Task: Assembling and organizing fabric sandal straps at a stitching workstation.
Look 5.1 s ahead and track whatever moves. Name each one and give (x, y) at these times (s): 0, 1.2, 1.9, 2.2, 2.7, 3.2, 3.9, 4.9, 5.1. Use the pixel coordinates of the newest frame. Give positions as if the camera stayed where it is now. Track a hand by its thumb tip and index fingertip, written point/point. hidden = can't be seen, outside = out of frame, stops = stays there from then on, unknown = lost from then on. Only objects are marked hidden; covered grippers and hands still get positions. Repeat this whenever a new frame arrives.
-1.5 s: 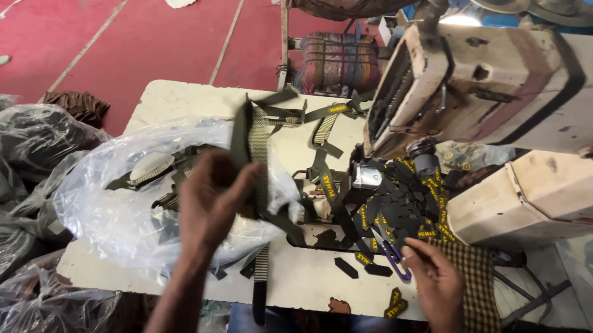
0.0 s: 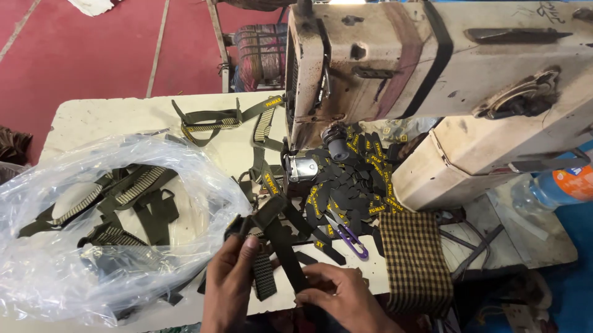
olive sandal strap with striped band: (269, 245) (261, 236) (289, 245) (289, 246) (285, 242) (287, 245) (289, 247) (286, 246) (284, 244)
black label with yellow lettering: hidden (349, 230) (321, 250) (322, 248) (306, 260) (306, 264) (305, 267) (301, 264) (299, 261)
left hand: (252, 241)/(265, 241) (244, 226)/(262, 222) (286, 247)/(294, 245) (289, 253)/(293, 251) (287, 255)/(286, 258) (291, 257)/(292, 254) (297, 262)/(294, 260) (294, 262)/(291, 256) (292, 257)/(289, 253)
right hand: (301, 301)/(296, 280) (361, 239)/(353, 227) (331, 261)/(332, 252) (329, 259)/(324, 247) (316, 273)/(311, 259) (316, 275)/(314, 263) (315, 277)/(313, 265) (312, 279)/(308, 264) (311, 272)/(306, 258)

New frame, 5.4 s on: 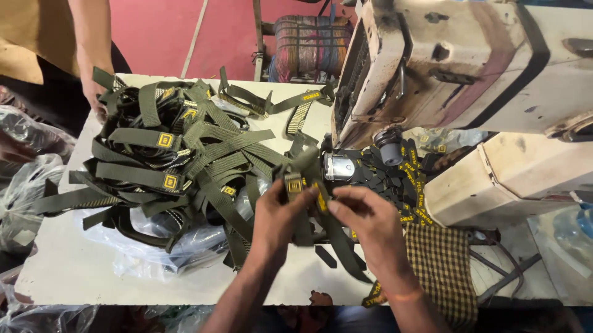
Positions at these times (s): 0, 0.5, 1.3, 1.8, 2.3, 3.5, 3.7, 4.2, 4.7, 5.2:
olive sandal strap with striped band: (306, 190) (313, 182) (309, 165) (305, 174) (315, 183) (324, 198) (328, 201) (336, 203) stops
olive sandal strap with striped band: (298, 146) (298, 146) (298, 146) (298, 146) (298, 146) (300, 161) (311, 152) (286, 127) (284, 120) (279, 76)
black label with yellow lettering: (320, 198) (325, 188) (321, 162) (308, 160) (308, 166) (319, 176) (319, 176) (321, 176) stops
purple thread snips: (369, 245) (369, 245) (369, 245) (369, 245) (369, 245) (386, 237) (394, 236) (350, 214) (324, 204) (426, 271)
left hand: (311, 194)/(309, 189) (321, 179)/(315, 180) (312, 167)/(314, 165) (310, 169)/(309, 166) (295, 178)/(290, 166) (287, 172)/(300, 206) (298, 153)/(302, 176) (293, 159)/(293, 146) (277, 153)/(276, 133) (285, 136)/(280, 119)
right hand: (334, 211)/(333, 194) (335, 201)/(338, 190) (324, 218)/(331, 187) (355, 196)/(349, 181) (359, 191)/(353, 179) (402, 243)/(396, 235) (391, 242)/(394, 230) (337, 216)/(345, 187) (320, 204)/(321, 183) (402, 275)/(410, 252)

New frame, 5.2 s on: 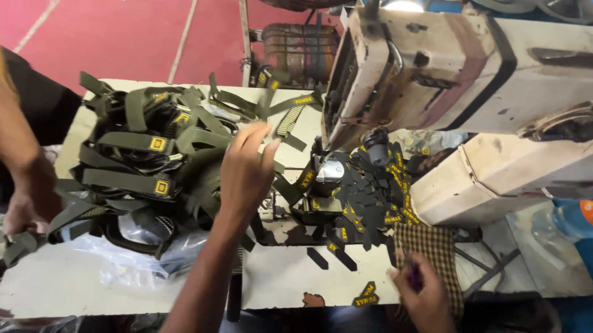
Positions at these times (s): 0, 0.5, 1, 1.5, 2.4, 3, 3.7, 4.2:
olive sandal strap with striped band: (141, 142) (141, 142) (141, 142) (141, 142) (141, 142) (141, 142) (141, 142) (120, 182)
purple thread snips: (412, 271) (388, 245) (386, 258) (390, 222) (360, 250) (353, 254) stops
heap of olive sandal straps: (156, 166) (156, 166) (156, 166) (156, 166) (156, 166) (156, 166) (156, 166) (150, 206)
plain black label: (318, 258) (335, 266) hidden hidden hidden hidden hidden hidden
left hand: (275, 144)/(270, 127) (340, 291)/(332, 261) (370, 252)/(370, 225) (345, 273)/(337, 248) (311, 263)/(316, 246) (307, 263)/(309, 252) (128, 239)/(113, 252) (77, 254)/(55, 256)
right hand: (391, 278)/(398, 254) (386, 254)/(386, 238) (381, 271)/(382, 249) (380, 224)/(384, 214) (353, 254)/(358, 235) (351, 199)/(352, 191) (194, 176)/(202, 120) (140, 206)/(170, 151)

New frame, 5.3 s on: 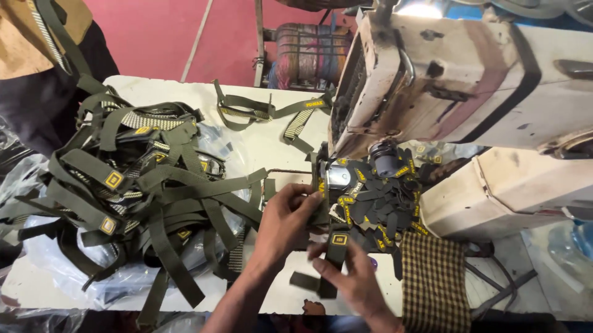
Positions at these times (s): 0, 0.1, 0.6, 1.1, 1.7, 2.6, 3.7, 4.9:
olive sandal strap with striped band: (329, 227) (329, 224) (337, 214) (338, 195) (349, 177) (343, 166) (310, 178) (300, 147)
black label with yellow lettering: (322, 188) (321, 190) (320, 185) hidden hidden hidden (315, 178) (304, 152)
left hand: (315, 197)/(316, 195) (314, 200)/(315, 198) (315, 190)/(316, 185) (309, 166)/(307, 142) (312, 175)/(316, 161) (314, 180)/(321, 168) (312, 187)/(311, 173) (154, 195)/(166, 168)
right hand: (315, 264)/(315, 251) (319, 271)/(317, 268) (339, 266)/(344, 235) (351, 249)/(352, 219) (384, 211)/(382, 192) (390, 154)/(397, 140) unknown

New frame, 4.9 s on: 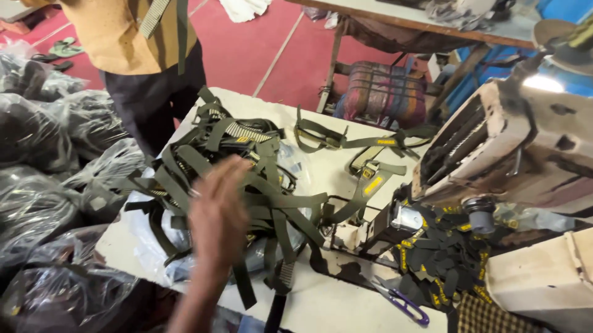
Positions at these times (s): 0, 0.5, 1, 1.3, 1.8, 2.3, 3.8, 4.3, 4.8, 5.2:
olive sandal strap with striped band: (196, 165) (224, 163) (369, 308) (387, 311) (367, 292) (345, 271) (357, 275) stops
black label with yellow lettering: hidden hidden hidden hidden hidden (402, 239) (444, 255) (425, 275) (443, 252) hidden
left hand: (235, 190)/(250, 169) (199, 191)/(223, 172) outside/(349, 327) (363, 302)/(366, 283) (363, 301)/(370, 304) (335, 262)/(350, 259) (356, 269)/(365, 273) (355, 271)/(361, 276) (353, 269)/(359, 274) (354, 274)/(360, 280)

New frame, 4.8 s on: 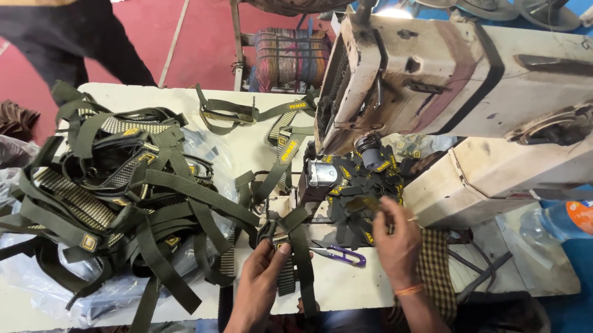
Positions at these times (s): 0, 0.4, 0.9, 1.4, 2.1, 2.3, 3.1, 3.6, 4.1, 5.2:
olive sandal strap with striped band: (289, 248) (291, 250) (291, 247) (289, 250) (294, 258) (294, 258) (297, 258) (295, 256) (278, 209) (284, 185)
black label with yellow lettering: hidden (361, 229) (360, 228) (355, 280) (322, 270) (317, 271) (313, 272) (310, 271) (295, 221) (299, 188)
left hand: (285, 247)/(293, 249) (287, 251)/(295, 254) (290, 248)/(296, 253) (286, 249)/(293, 254) (293, 257)/(302, 257) (294, 257)/(302, 259) (305, 270)/(302, 262) (301, 266)/(298, 260) (288, 220)/(287, 212) (292, 186)/(295, 184)
right hand: (380, 217)/(382, 202) (367, 237)/(366, 229) (368, 238)/(366, 233) (352, 285)/(349, 276) (329, 283)/(325, 265) (326, 285)/(325, 269) (322, 285)/(321, 271) (318, 281)/(321, 269) (306, 239)/(305, 228) (303, 216)/(307, 192)

